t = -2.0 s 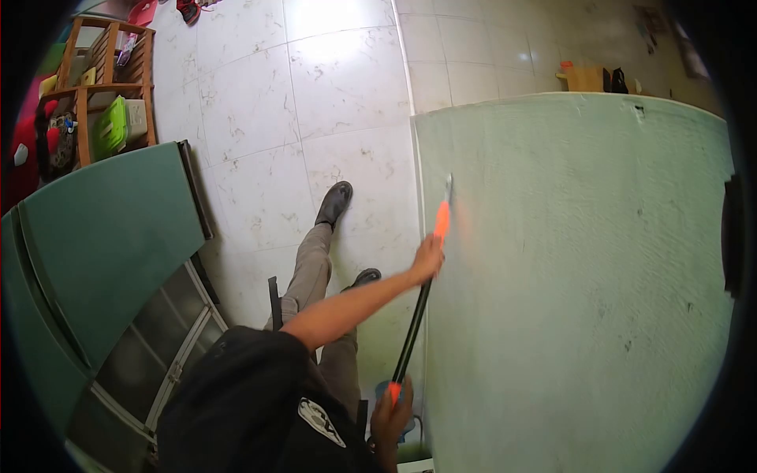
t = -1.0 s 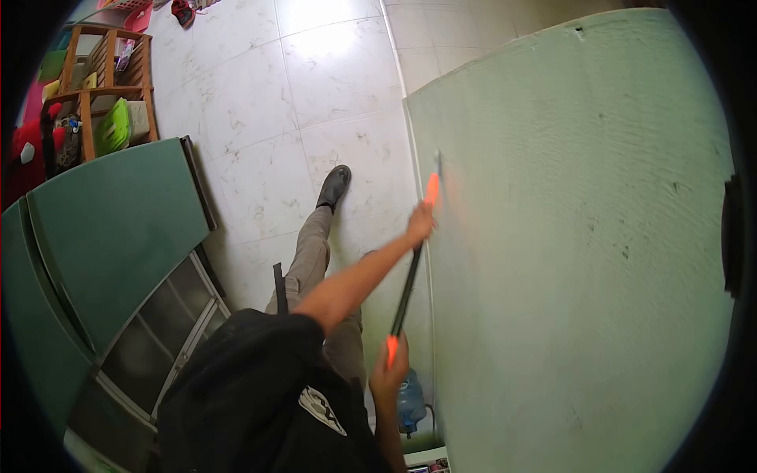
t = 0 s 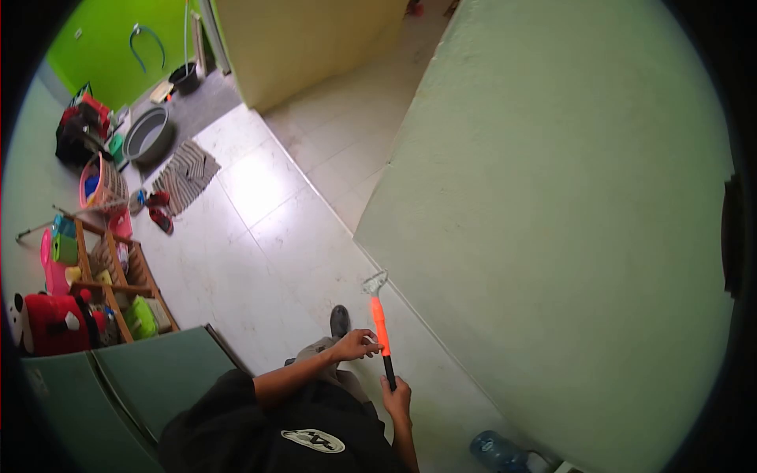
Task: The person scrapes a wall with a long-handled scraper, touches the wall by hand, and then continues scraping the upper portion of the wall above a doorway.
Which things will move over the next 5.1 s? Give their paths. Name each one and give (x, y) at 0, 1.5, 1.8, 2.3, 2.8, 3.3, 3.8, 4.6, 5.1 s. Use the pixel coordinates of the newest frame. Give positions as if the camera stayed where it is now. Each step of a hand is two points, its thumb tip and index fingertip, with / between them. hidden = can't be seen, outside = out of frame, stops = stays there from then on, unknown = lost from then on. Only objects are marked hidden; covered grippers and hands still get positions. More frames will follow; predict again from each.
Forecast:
orange and black long-handled scraper: (390, 376) (334, 419) (336, 419) (336, 419) (343, 420) (346, 412) (336, 429) (300, 425) (308, 426)
left hand: (381, 348)/(375, 343) (529, 194)/(556, 136) (565, 151)/(594, 86) (444, 249)/(481, 230) (242, 301)/(246, 295) (259, 284)/(260, 285) (258, 301)/(258, 297) (264, 314)/(263, 309) (274, 313)/(274, 305)
right hand: (382, 378)/(387, 386) (331, 412)/(327, 413) (331, 413)/(331, 412) (331, 415)/(326, 421) (339, 414)/(335, 418) (340, 408)/(336, 411) (333, 423)/(330, 424) (294, 423)/(291, 424) (304, 421)/(302, 424)

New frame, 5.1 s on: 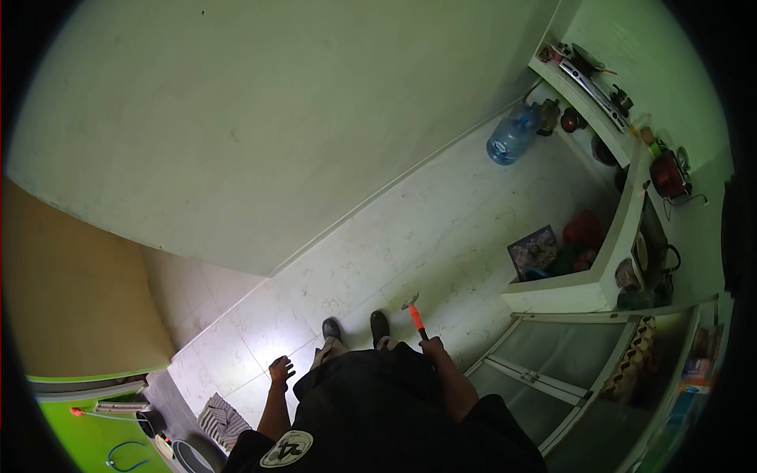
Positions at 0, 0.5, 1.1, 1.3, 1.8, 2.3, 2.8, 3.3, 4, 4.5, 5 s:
orange and black long-handled scraper: (426, 339) (426, 344) (426, 341) (426, 342) (425, 343) (427, 342) (426, 343) (426, 342) (480, 286) (440, 185) (423, 114)
left hand: (286, 357)/(285, 356) (288, 362)/(289, 362) (289, 363)/(289, 362) (289, 363)/(290, 362) (289, 362)/(290, 360) (287, 357)/(289, 356) (285, 357)/(290, 357) (291, 361)/(292, 359) (287, 329)/(288, 324) (329, 263)/(340, 245) (403, 202)/(405, 200)
right hand: (418, 343)/(425, 346) (420, 349)/(424, 352) (421, 347)/(425, 350) (420, 347)/(425, 350) (420, 351)/(423, 353) (421, 347)/(425, 350) (420, 349)/(422, 351) (419, 346)/(424, 349) (481, 265)/(479, 269) (469, 135)/(462, 131) (429, 78)/(422, 80)

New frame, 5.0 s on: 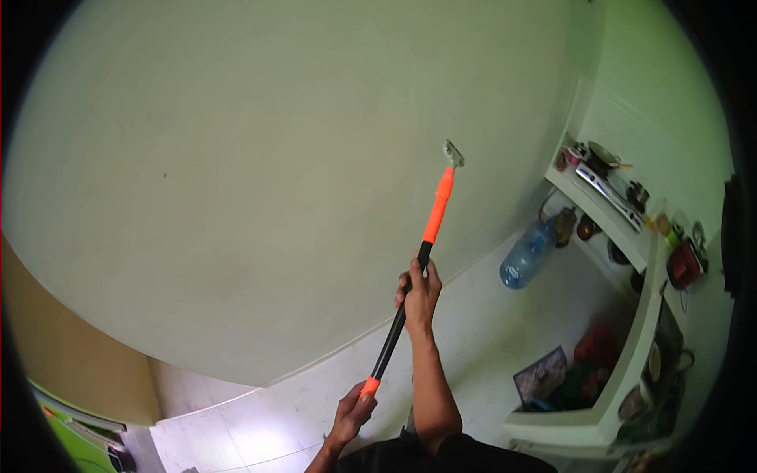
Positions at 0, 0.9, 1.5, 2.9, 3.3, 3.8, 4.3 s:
orange and black long-handled scraper: (406, 302) (428, 240) (435, 229) (442, 225) (446, 220) (441, 229) (446, 223)
left hand: (370, 395)/(377, 386) (406, 347)/(410, 357) (418, 338)/(422, 357) (432, 343)/(440, 353) (431, 333)/(436, 356) (430, 347)/(436, 361) (432, 339)/(442, 353)
right hand: (416, 261)/(410, 257) (448, 180)/(428, 180) (450, 165)/(432, 175) (450, 164)/(435, 177) (459, 162)/(435, 168) (457, 157)/(433, 173) (459, 156)/(435, 172)

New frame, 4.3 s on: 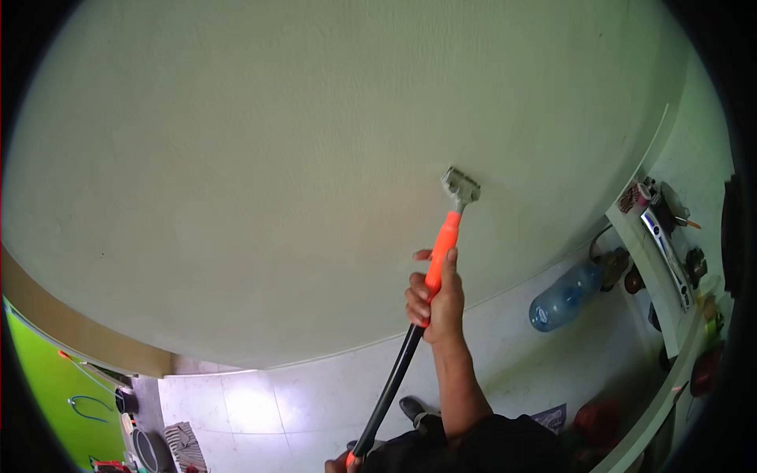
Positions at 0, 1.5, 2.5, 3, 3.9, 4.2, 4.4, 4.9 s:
orange and black long-handled scraper: (409, 345) (403, 350) (403, 345) (417, 329) (419, 350) (417, 349) (411, 362) (416, 352)
left hand: (350, 456)/(356, 470) (352, 455)/(358, 471) (355, 440)/(360, 455) (357, 441)/(359, 456) (368, 456)/(373, 472) (368, 460)/outside (365, 462)/outside (370, 463)/(370, 465)
right hand: (458, 249)/(415, 263) (452, 257)/(409, 270) (457, 246)/(414, 261) (465, 241)/(424, 258) (470, 253)/(427, 269) (464, 253)/(422, 270) (461, 259)/(419, 278) (465, 252)/(423, 268)

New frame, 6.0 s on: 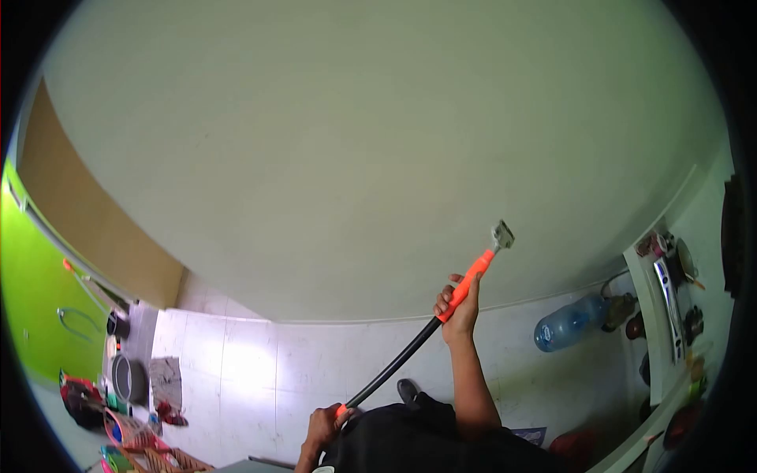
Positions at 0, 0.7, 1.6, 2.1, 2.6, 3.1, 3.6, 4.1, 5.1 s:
orange and black long-handled scraper: (420, 339) (369, 365) (295, 432) (288, 423) (298, 404) hidden hidden hidden (467, 416)
left hand: (353, 409)/(342, 415) (321, 417)/(307, 418) (293, 442)/(285, 449) (291, 405)/(284, 413) (300, 398)/(293, 407) (320, 403)/(311, 410) (366, 415)/(354, 421) (372, 431)/(359, 436) (417, 450)/(406, 455)
right hand: (481, 273)/(455, 278) (400, 338)/(402, 341) (408, 407)/(415, 409) (405, 403)/(411, 404) (411, 408)/(416, 413) (420, 415)/(424, 422) (447, 426)/(449, 432) (449, 434)/(448, 440) (522, 402)/(514, 402)

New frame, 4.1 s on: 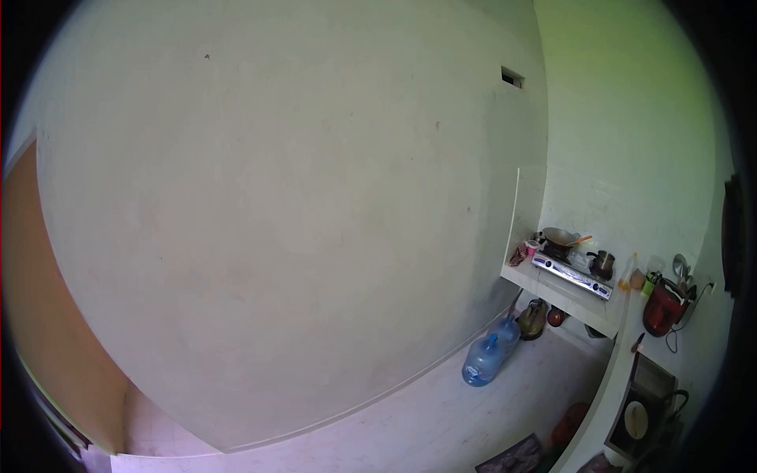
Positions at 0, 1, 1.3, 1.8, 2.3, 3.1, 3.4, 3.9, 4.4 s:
orange and black long-handled scraper: hidden (393, 424) (470, 328) (477, 224) (476, 165) (482, 158) stops
left hand: (325, 471)/outside (367, 465)/outside (447, 400)/(445, 417) (479, 309)/(481, 320) (501, 222)/(498, 224) (507, 201)/(511, 207) (508, 198)/(512, 207) (510, 195)/(513, 205) (510, 191)/(514, 200)
right hand: (413, 468)/(416, 472) (441, 400)/(437, 407) (491, 297)/(484, 300) (483, 181)/(478, 184) (460, 121)/(453, 127) (454, 110)/(449, 116) (450, 110)/(450, 120) (449, 106)/(450, 117) (447, 104)/(447, 114)

